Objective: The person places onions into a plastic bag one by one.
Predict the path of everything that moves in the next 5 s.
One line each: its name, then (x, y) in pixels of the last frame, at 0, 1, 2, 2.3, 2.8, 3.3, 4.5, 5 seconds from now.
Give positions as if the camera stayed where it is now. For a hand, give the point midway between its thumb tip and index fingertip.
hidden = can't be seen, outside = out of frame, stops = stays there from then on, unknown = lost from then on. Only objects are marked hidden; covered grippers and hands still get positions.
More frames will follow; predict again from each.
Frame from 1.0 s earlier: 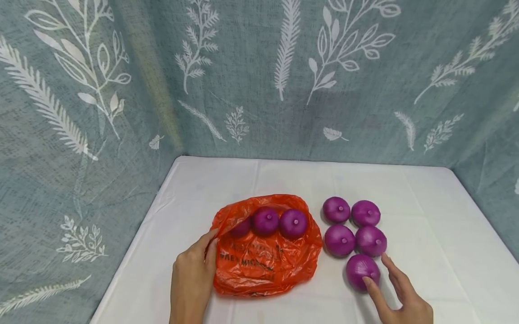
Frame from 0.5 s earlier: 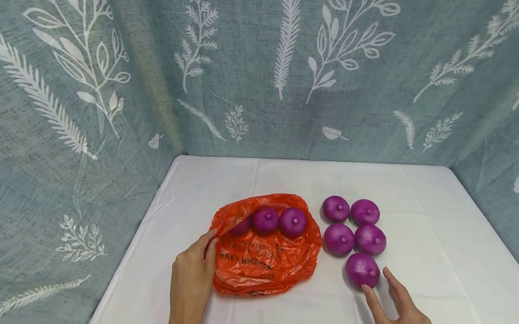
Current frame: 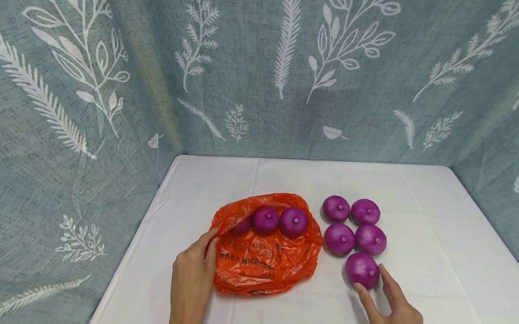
purple onion: (362, 271) (354, 270) (350, 271) (348, 268) (334, 256) (316, 243) (294, 218) (270, 218)
right hand: (355, 271) (341, 266) (335, 268) (333, 263) (321, 252) (305, 241) (283, 217) (260, 216)

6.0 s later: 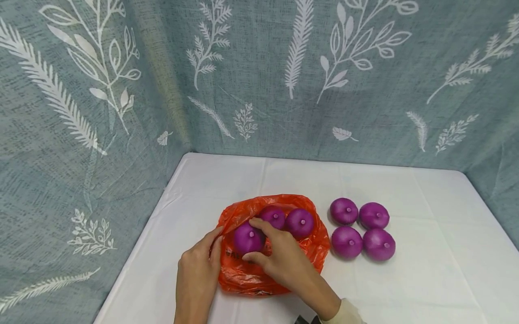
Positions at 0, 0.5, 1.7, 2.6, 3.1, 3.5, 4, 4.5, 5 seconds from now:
purple onion: (249, 238) (241, 244) (233, 247) stops
right hand: (236, 235) (228, 240) (219, 245) (223, 243) (242, 233) (269, 220) (317, 212) (357, 221) (371, 234)

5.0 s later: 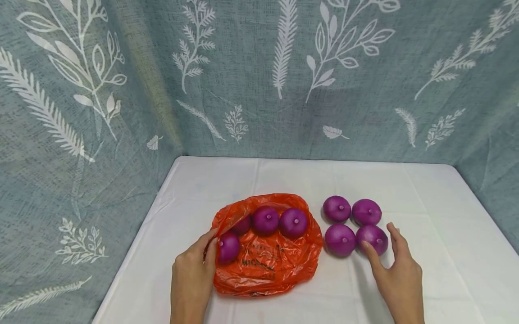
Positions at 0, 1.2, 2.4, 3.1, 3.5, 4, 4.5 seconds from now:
purple onion: (372, 239) (371, 240) (370, 240) (370, 240) (376, 236) (374, 231) (364, 224)
right hand: (363, 231) (361, 236) (359, 235) (357, 234) (362, 231) (361, 224) (350, 217)

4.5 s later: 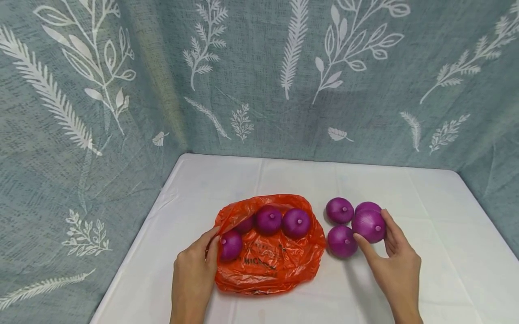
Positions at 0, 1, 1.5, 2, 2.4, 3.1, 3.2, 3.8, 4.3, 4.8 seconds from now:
purple onion: (369, 226) (332, 223) (315, 225) (299, 226) (284, 232) (265, 237) (264, 238) (257, 242) stops
right hand: (354, 219) (318, 218) (302, 220) (285, 223) (269, 228) (251, 233) (249, 234) (243, 238) stops

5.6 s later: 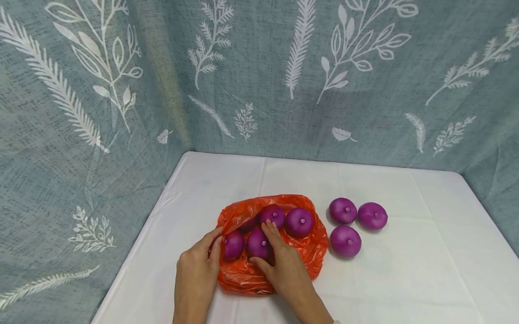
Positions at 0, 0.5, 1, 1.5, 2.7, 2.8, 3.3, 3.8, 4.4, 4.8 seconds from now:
purple onion: (345, 241) (345, 241) (345, 241) (345, 241) (360, 241) (360, 241) (356, 240) (354, 239) stops
right hand: (247, 238) (253, 236) (277, 226) (305, 221) (342, 227) (342, 226) (340, 226) (346, 227) (338, 232) (337, 232)

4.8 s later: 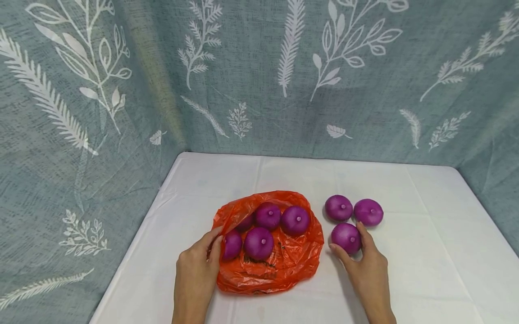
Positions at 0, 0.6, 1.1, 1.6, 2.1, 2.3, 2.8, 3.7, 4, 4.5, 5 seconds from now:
purple onion: (345, 238) (346, 235) (338, 230) (327, 227) (318, 226) (315, 226) (301, 228) (288, 237) (286, 240) stops
right hand: (332, 231) (332, 228) (325, 223) (315, 220) (305, 219) (302, 219) (288, 223) (274, 231) (271, 234) stops

